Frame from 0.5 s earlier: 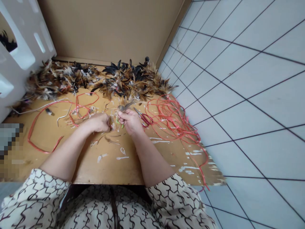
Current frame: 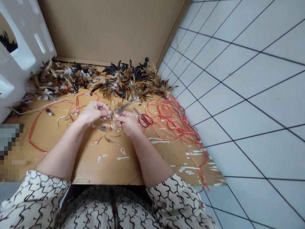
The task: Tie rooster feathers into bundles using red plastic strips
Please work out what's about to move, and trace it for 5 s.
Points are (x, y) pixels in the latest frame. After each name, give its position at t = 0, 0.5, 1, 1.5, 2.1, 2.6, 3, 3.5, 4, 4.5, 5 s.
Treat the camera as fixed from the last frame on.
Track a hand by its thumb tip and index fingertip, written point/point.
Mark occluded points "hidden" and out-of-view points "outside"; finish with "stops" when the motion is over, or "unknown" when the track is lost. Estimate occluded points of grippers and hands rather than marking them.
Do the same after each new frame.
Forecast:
small bundle of brown rooster feathers: (120, 109) (118, 109) (130, 103) (129, 104) (128, 104) (129, 104) (130, 104) (130, 104) (130, 104) (123, 107) (117, 110)
short green tying strip: (120, 127) (120, 128) (127, 120) (126, 121) (125, 121) (125, 121) (126, 121) (126, 121) (127, 120) hidden hidden
slender brown feather: (109, 140) (109, 140) (109, 140) (109, 140) (109, 140) (110, 127) (111, 118) (112, 111) hidden hidden hidden
left hand: (116, 114)/(108, 113) (120, 112)/(112, 112) (113, 137)/(115, 137) (111, 129)/(114, 131) (107, 134)/(110, 138) (105, 138)/(108, 141) (104, 124)/(106, 128) (106, 111)/(109, 109) (113, 128)/(116, 132) (106, 118)/(109, 119) (108, 117)/(110, 117)
right hand: (112, 114)/(117, 118) (109, 116)/(115, 119) (121, 108)/(127, 113) (119, 108)/(124, 114) (120, 108)/(124, 114) (120, 109)/(123, 114) (120, 108)/(124, 113) (121, 108)/(126, 113) (120, 107)/(125, 114) (116, 114)/(120, 118) (112, 119)/(114, 121)

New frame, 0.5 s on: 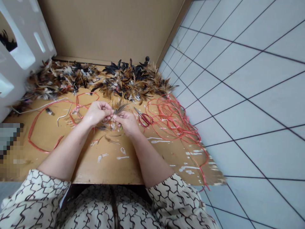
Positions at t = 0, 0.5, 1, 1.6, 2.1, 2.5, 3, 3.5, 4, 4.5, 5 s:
small bundle of brown rooster feathers: (118, 109) (131, 103) (129, 103) (129, 104) (129, 104) (130, 104) (131, 103) (130, 103) (123, 107) (117, 110) (119, 109)
short green tying strip: (120, 127) (127, 120) (126, 120) (125, 120) (126, 120) (127, 121) (127, 120) (127, 120) hidden hidden hidden
slender brown feather: (109, 140) (109, 140) (109, 140) (109, 140) (110, 127) (111, 117) (112, 111) hidden hidden hidden hidden
left hand: (120, 112)/(112, 112) (114, 137)/(115, 136) (112, 128)/(114, 130) (107, 134)/(110, 137) (105, 138)/(108, 140) (104, 123)/(106, 127) (106, 111)/(109, 109) (114, 128)/(116, 131) (106, 117)/(109, 118) (108, 116)/(110, 117) (112, 113)/(113, 114)
right hand: (110, 116)/(115, 119) (121, 107)/(127, 112) (119, 108)/(124, 114) (120, 108)/(124, 113) (120, 108)/(124, 114) (120, 108)/(125, 112) (121, 108)/(126, 113) (121, 107)/(126, 113) (117, 114)/(120, 117) (112, 119)/(114, 121) (110, 116)/(115, 119)

